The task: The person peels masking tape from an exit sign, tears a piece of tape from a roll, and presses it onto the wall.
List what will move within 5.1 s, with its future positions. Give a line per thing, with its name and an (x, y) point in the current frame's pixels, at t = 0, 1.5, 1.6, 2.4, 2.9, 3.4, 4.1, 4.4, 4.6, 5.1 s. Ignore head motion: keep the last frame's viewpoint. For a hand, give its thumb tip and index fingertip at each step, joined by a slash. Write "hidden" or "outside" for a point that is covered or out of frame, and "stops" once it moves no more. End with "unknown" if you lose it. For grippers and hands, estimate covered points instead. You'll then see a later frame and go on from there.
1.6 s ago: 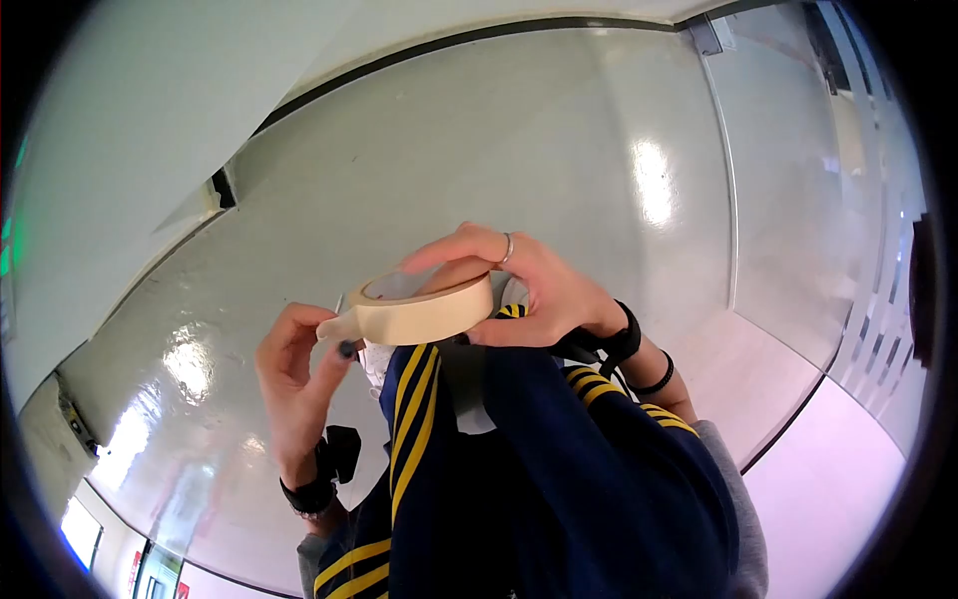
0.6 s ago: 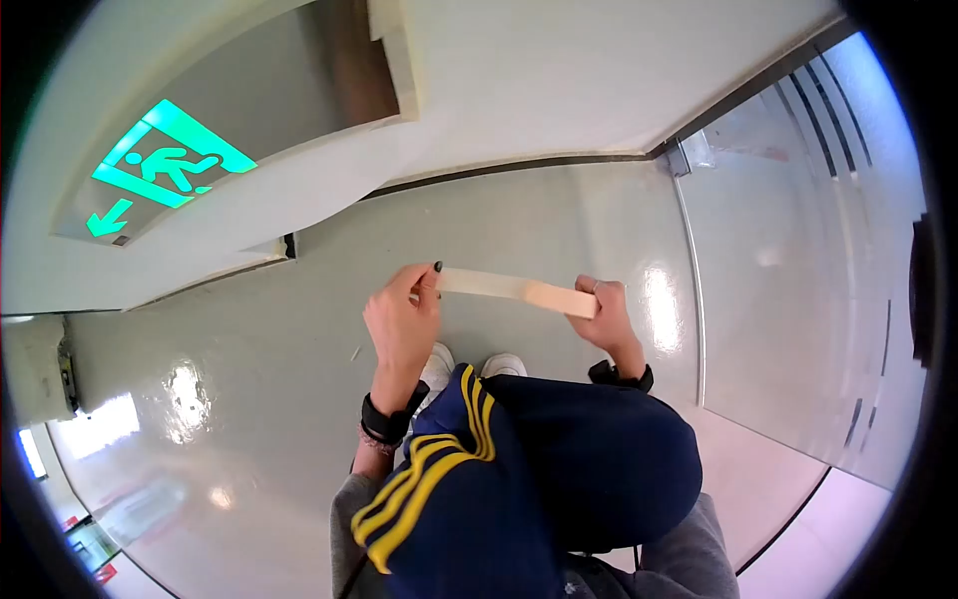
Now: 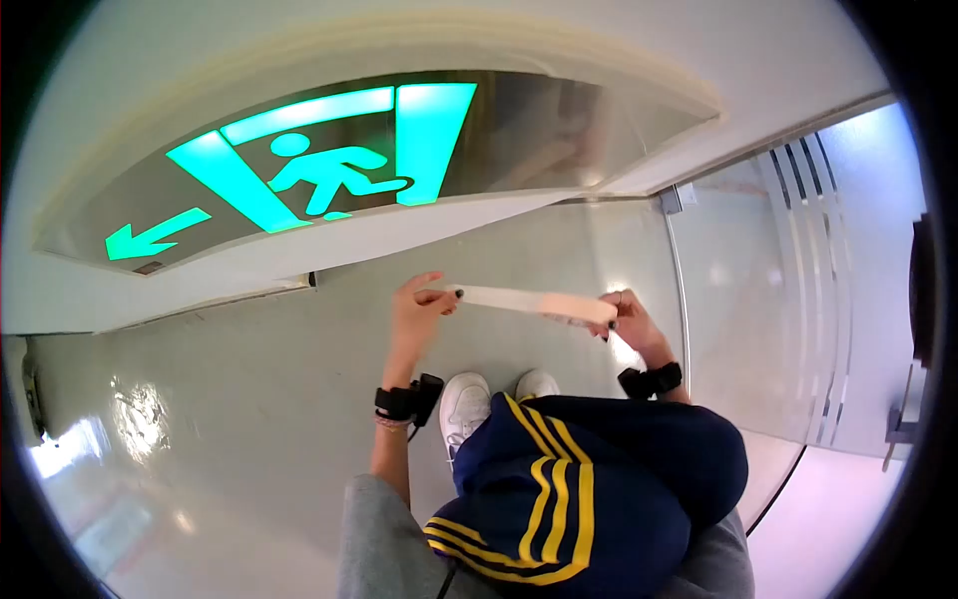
roll of beige masking tape: (578, 310) (557, 216) (555, 214) (549, 216) (555, 218) (564, 220) (580, 220) stops
left hand: (452, 288)/(454, 282) (475, 214)/(466, 214) (476, 215)/(468, 215) (495, 234)/(493, 213) (523, 239)/(524, 209) (531, 239)/(530, 208) (536, 239)/(541, 208) (523, 234)/(524, 206) (498, 235)/(498, 209) (478, 226)/(471, 218)
right hand: (606, 322)/(587, 307) (572, 219)/(570, 201) (567, 219)/(564, 201) (563, 222)/(558, 204) (562, 227)/(557, 207) (576, 223)/(578, 209) (600, 219)/(602, 209) stops

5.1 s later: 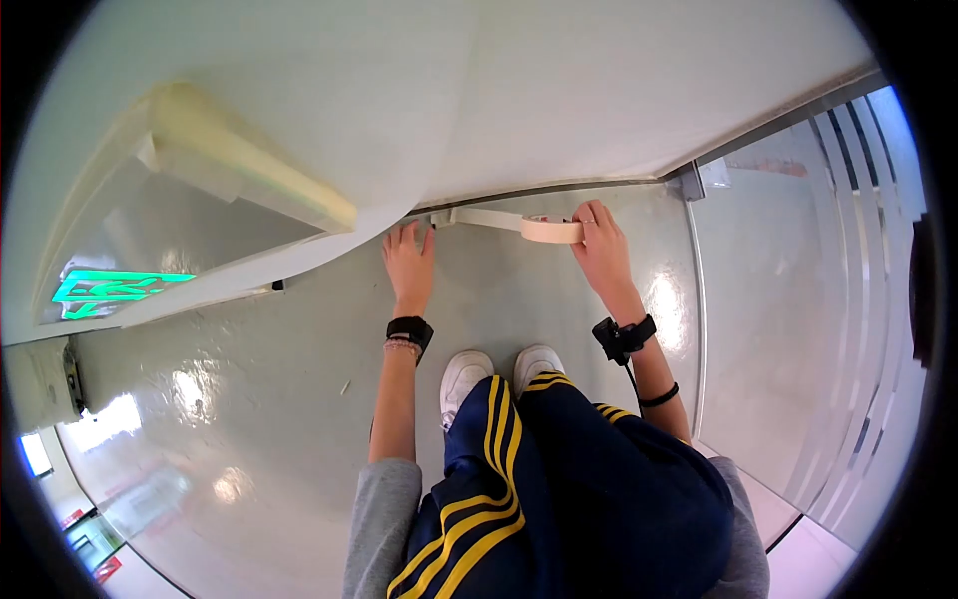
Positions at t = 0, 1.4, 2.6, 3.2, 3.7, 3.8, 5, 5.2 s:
left hand: (428, 229)/(422, 218) (427, 233)/(418, 236) (516, 249)/(514, 218) (443, 252)/(438, 230) (422, 231)/(416, 228) (421, 231)/(415, 229) (408, 230)/(402, 229) (406, 230)/(396, 230)
right hand: (577, 229)/(579, 217) (577, 213)/(579, 202) (573, 212)/(574, 198) (574, 212)/(575, 198) (574, 212)/(576, 196) (573, 213)/(576, 196) (575, 215)/(576, 199) (571, 216)/(568, 206)

